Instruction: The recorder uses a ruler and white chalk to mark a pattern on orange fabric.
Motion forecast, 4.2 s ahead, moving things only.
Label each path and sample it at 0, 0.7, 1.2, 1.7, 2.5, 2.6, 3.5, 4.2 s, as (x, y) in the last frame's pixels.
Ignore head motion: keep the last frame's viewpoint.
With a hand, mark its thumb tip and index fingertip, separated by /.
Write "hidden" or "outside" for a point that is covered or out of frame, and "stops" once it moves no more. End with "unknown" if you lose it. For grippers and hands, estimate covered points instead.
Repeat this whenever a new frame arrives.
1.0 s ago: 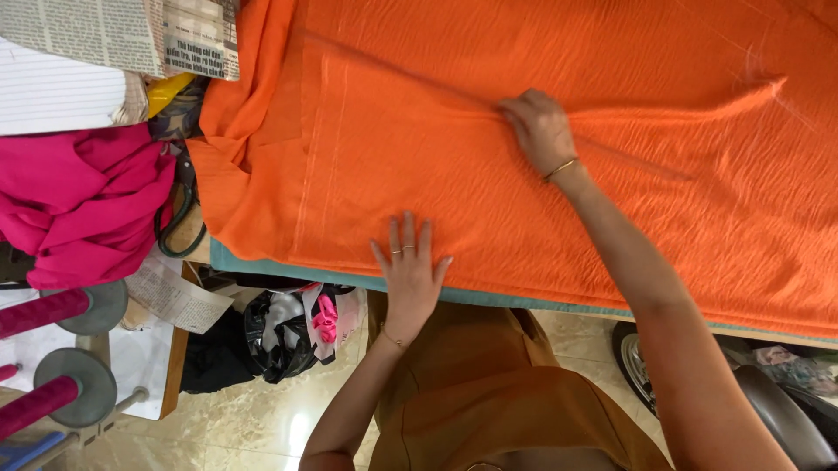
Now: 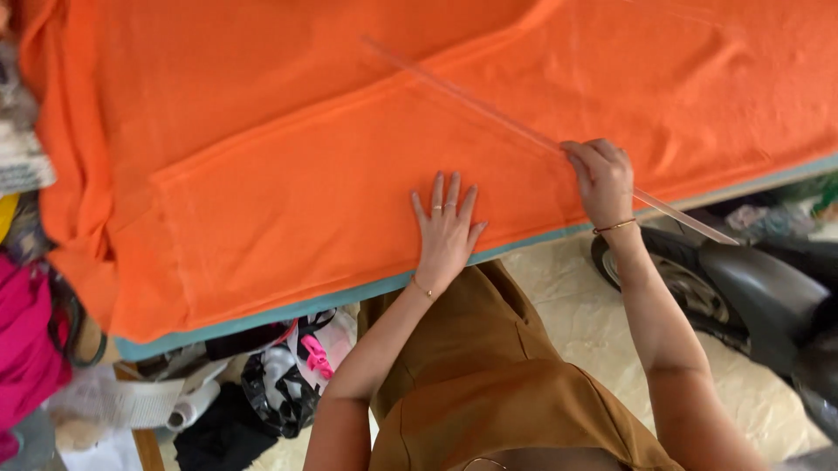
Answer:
clear plastic ruler: (550, 144) (605, 192) (725, 226) (674, 206) (745, 153) (760, 148) (826, 115) (826, 115)
left hand: (483, 224)/(470, 186) (550, 210)/(553, 175) (558, 215)/(564, 191) (509, 186)/(512, 164) (509, 159)/(506, 140) (513, 156)/(510, 138) (532, 150)/(521, 139) (544, 193)/(528, 177)
right hand: (571, 156)/(565, 146) (604, 229)/(603, 222) (707, 266)/(706, 263) (679, 233)/(679, 227) (744, 123)/(744, 115) (762, 115)/(763, 107) (709, 89)/(737, 75) (721, 113)/(750, 88)

